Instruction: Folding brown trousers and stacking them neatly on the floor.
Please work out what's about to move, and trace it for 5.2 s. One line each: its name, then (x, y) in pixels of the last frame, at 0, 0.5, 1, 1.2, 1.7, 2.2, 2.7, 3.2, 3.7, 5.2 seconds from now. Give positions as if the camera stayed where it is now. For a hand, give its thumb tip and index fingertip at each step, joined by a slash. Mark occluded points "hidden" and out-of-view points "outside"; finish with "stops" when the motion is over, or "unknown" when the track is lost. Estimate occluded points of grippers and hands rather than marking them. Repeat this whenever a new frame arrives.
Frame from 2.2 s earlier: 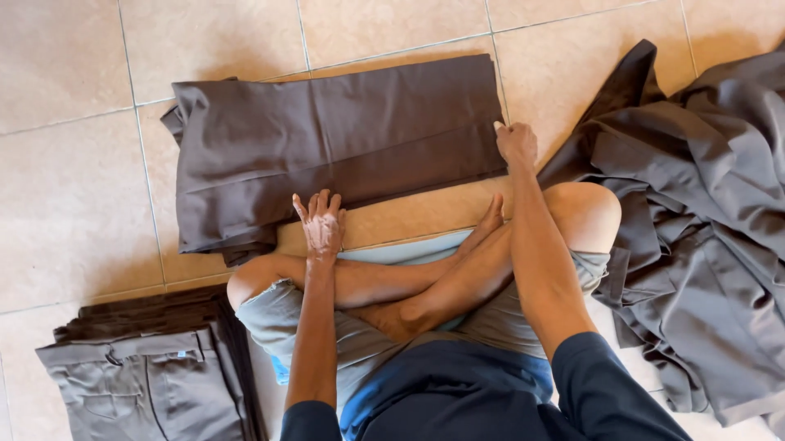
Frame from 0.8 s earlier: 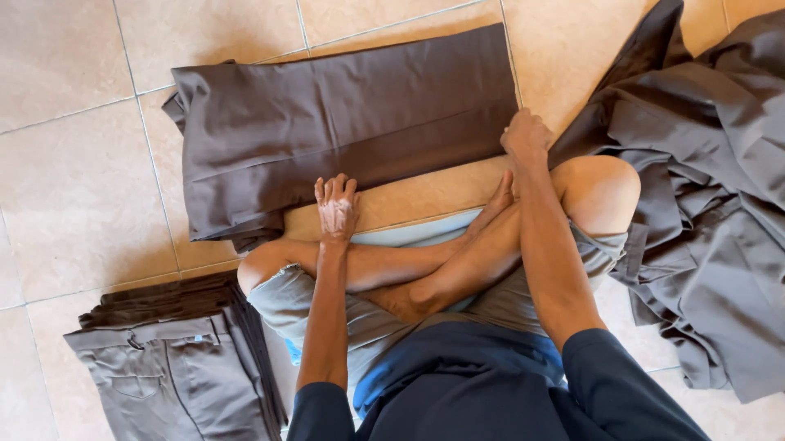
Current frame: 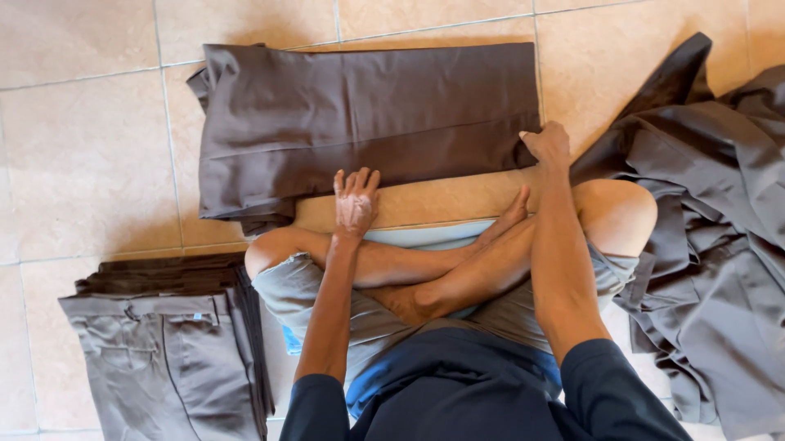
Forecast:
brown trousers: (365, 125) (335, 120) (308, 116) (313, 120) (360, 113) (342, 119) (336, 125) (369, 121) (361, 119) (366, 134)
left hand: (378, 193)/(376, 175) (390, 202)/(391, 173) (393, 199)/(392, 174) (400, 196)/(395, 175) (407, 160)/(398, 154) (400, 125)/(390, 121) (340, 169)/(325, 167) (352, 168)/(341, 151) (352, 183)/(328, 151) (387, 170)/(377, 155)
right hand: (536, 138)/(540, 133) (480, 77)/(486, 67) (418, 124)/(436, 123) (432, 133)/(442, 130) (463, 153)/(464, 136) (490, 126)/(490, 121) (477, 131)/(487, 131) (443, 164)/(453, 132) (434, 172)/(451, 132) (532, 103)/(544, 99)

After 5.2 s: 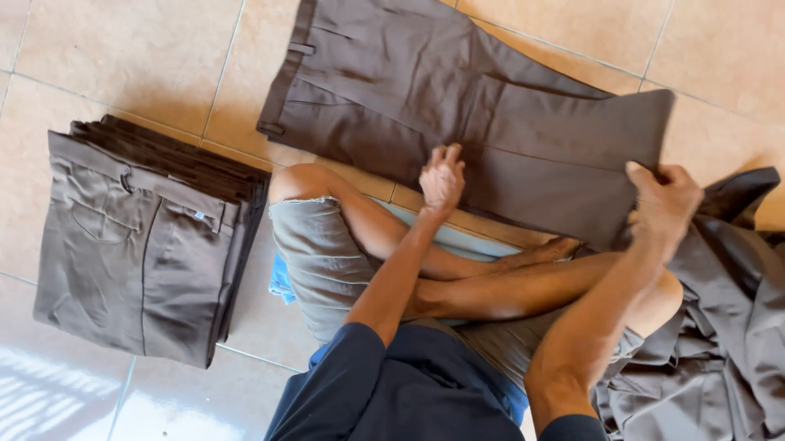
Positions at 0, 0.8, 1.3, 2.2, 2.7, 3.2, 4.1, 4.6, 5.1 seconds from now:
brown trousers: (460, 123) (420, 90) (450, 89) (449, 97) (471, 114) (464, 120) (492, 111) (496, 104) (488, 103)
left hand: (460, 165)/(459, 147) (416, 169)/(440, 166) (376, 91)/(370, 96) (366, 115)/(339, 105) (397, 134)/(374, 127) (462, 95)/(472, 77) (467, 155)/(463, 142) (386, 120)/(374, 111) (409, 130)/(390, 131)
right hand: (639, 169)/(649, 171) (485, 121)/(504, 123) (527, 137)/(526, 150) (501, 148)/(520, 124) (529, 167)/(557, 151) (527, 76)/(520, 76) (517, 170)/(545, 178) (543, 173)/(547, 177) (520, 137)/(554, 119)

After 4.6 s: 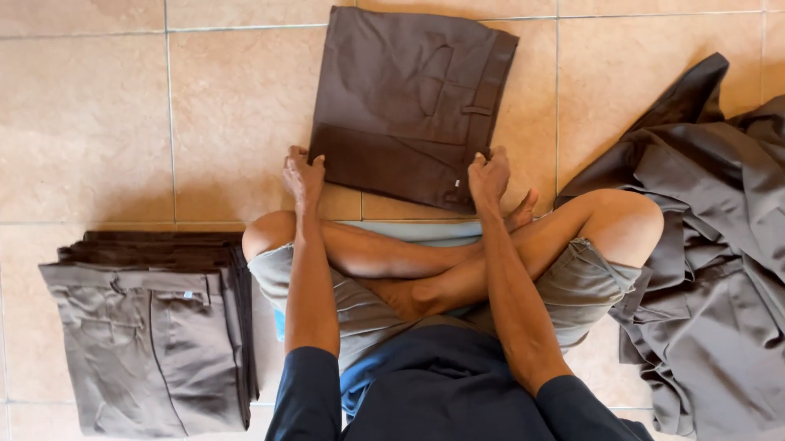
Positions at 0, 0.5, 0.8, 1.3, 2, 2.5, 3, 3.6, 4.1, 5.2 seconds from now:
brown trousers: (411, 108) (398, 111) (397, 110) (402, 102) (401, 113) (410, 119) (399, 112) (396, 113) (400, 118) outside
left hand: (322, 160)/(308, 156) (343, 161)/(330, 168) (300, 70)/(291, 72) (327, 106)/(294, 107) (332, 163)/(314, 159) (354, 145)/(331, 120) (352, 145)/(331, 125) (328, 134)/(312, 133) (331, 136)/(309, 130) outside
right hand: (477, 154)/(485, 156) (441, 131)/(464, 102) (432, 139)/(453, 114) (438, 133)/(462, 106) (469, 145)/(492, 142) (465, 135)/(483, 107) (462, 127)/(485, 103) (469, 116)/(487, 114) (471, 116)/(487, 105) (45, 375)/(21, 365)

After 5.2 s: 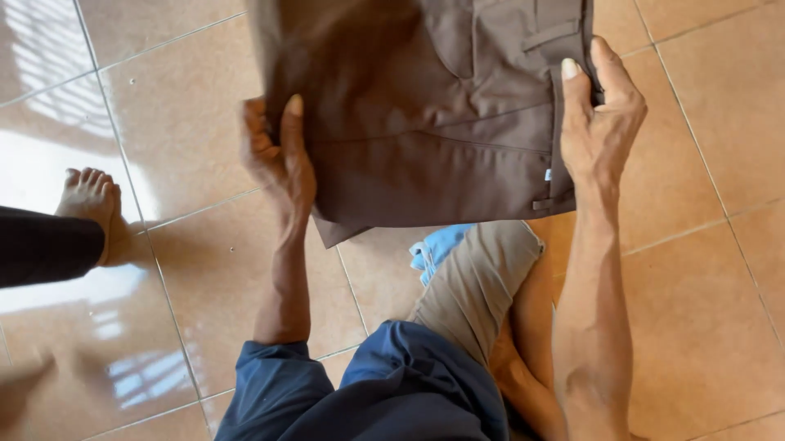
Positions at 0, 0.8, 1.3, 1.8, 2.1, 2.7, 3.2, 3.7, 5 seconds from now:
brown trousers: (423, 92) (339, 136) (377, 134) stops
brown trousers: hidden hidden hidden hidden hidden outside outside outside (729, 435)
left hand: (296, 105)/(288, 109) (285, 175)/(271, 185) (302, 169)/(266, 161) (603, 232)/(624, 209) outside outside outside outside (720, 335)/(727, 311)
right hand: (573, 69)/(582, 45) (420, 115)/(426, 105) (465, 123)/(480, 110) (704, 356)/(743, 367) outside outside outside outside outside

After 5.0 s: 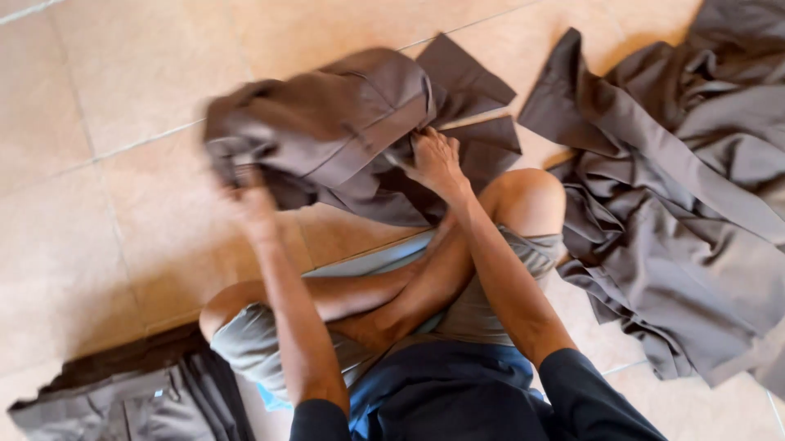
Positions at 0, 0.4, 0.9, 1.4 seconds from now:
brown trousers: (356, 135) (362, 135) (311, 177) (325, 190)
left hand: (249, 165)/(229, 159) (341, 195)/(296, 200) (304, 213)/(257, 218) (335, 233)/(324, 231)
right hand: (409, 162)/(419, 152) (399, 167)/(397, 155) (343, 187)/(350, 167) (335, 258)/(362, 236)

